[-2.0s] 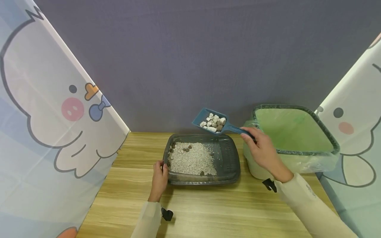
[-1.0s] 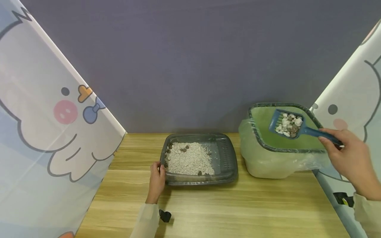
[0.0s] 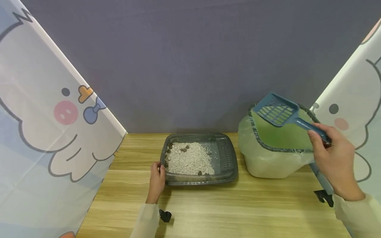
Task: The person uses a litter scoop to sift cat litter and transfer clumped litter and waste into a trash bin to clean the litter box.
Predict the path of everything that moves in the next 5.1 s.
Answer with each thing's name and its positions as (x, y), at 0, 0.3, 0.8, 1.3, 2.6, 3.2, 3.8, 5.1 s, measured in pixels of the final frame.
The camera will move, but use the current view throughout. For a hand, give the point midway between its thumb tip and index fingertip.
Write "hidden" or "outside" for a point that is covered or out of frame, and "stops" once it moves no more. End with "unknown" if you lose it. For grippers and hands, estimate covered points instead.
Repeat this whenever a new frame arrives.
blue litter scoop: (286, 114) (241, 128) (211, 161) (208, 165) (188, 167) (186, 165) (186, 162) (188, 145)
right hand: (317, 129) (268, 137) (224, 159) (217, 164) (194, 170) (193, 167) (193, 164) (196, 145)

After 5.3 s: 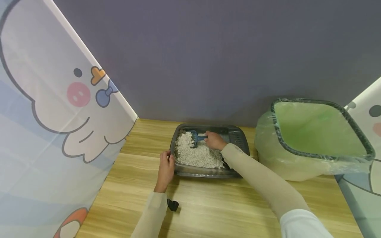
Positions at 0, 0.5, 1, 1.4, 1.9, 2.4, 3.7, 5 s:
blue litter scoop: (196, 138) (191, 147) (196, 146) (205, 140) (207, 143) (212, 139) (207, 144) (207, 147)
right hand: (204, 140) (201, 151) (210, 153) (220, 150) (225, 151) (229, 149) (226, 153) (226, 155)

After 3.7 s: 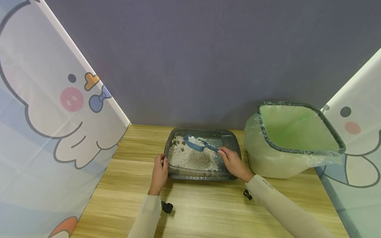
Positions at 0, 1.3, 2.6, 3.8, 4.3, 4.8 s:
blue litter scoop: (200, 145) (200, 148) (202, 148) (225, 122) (292, 114) (306, 122)
right hand: (218, 153) (218, 155) (220, 155) (253, 132) (329, 128) (339, 136)

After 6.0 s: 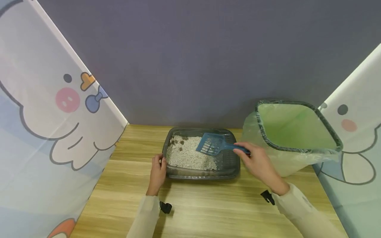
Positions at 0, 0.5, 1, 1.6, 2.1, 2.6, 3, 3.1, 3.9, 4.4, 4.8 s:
blue litter scoop: (217, 145) (204, 144) (193, 141) (185, 143) (182, 145) (185, 144) (196, 141) (198, 141) (203, 140) (204, 137) (202, 143)
right hand: (237, 148) (212, 144) (201, 139) (193, 145) (191, 147) (198, 149) (212, 146) (214, 147) (220, 149) stops

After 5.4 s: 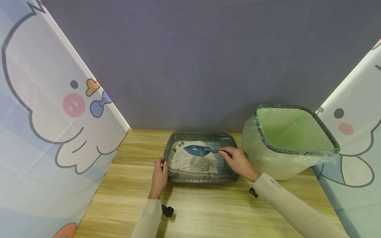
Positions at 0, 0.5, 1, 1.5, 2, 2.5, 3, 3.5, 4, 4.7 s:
blue litter scoop: (202, 151) (203, 154) (206, 145) (208, 139) (235, 120) (298, 116) (300, 128) (302, 126) (286, 119) (210, 159)
right hand: (219, 153) (219, 156) (223, 153) (227, 147) (261, 129) (333, 128) (332, 137) (338, 138) (317, 136) (217, 155)

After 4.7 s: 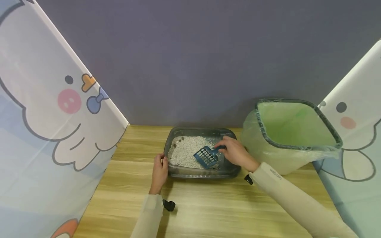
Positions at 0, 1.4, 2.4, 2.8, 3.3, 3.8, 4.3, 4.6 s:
blue litter scoop: (209, 155) (202, 160) (188, 161) (186, 158) (183, 157) (194, 148) (199, 142) (200, 139)
right hand: (217, 151) (210, 159) (198, 170) (195, 164) (196, 163) (208, 155) (213, 152) (213, 150)

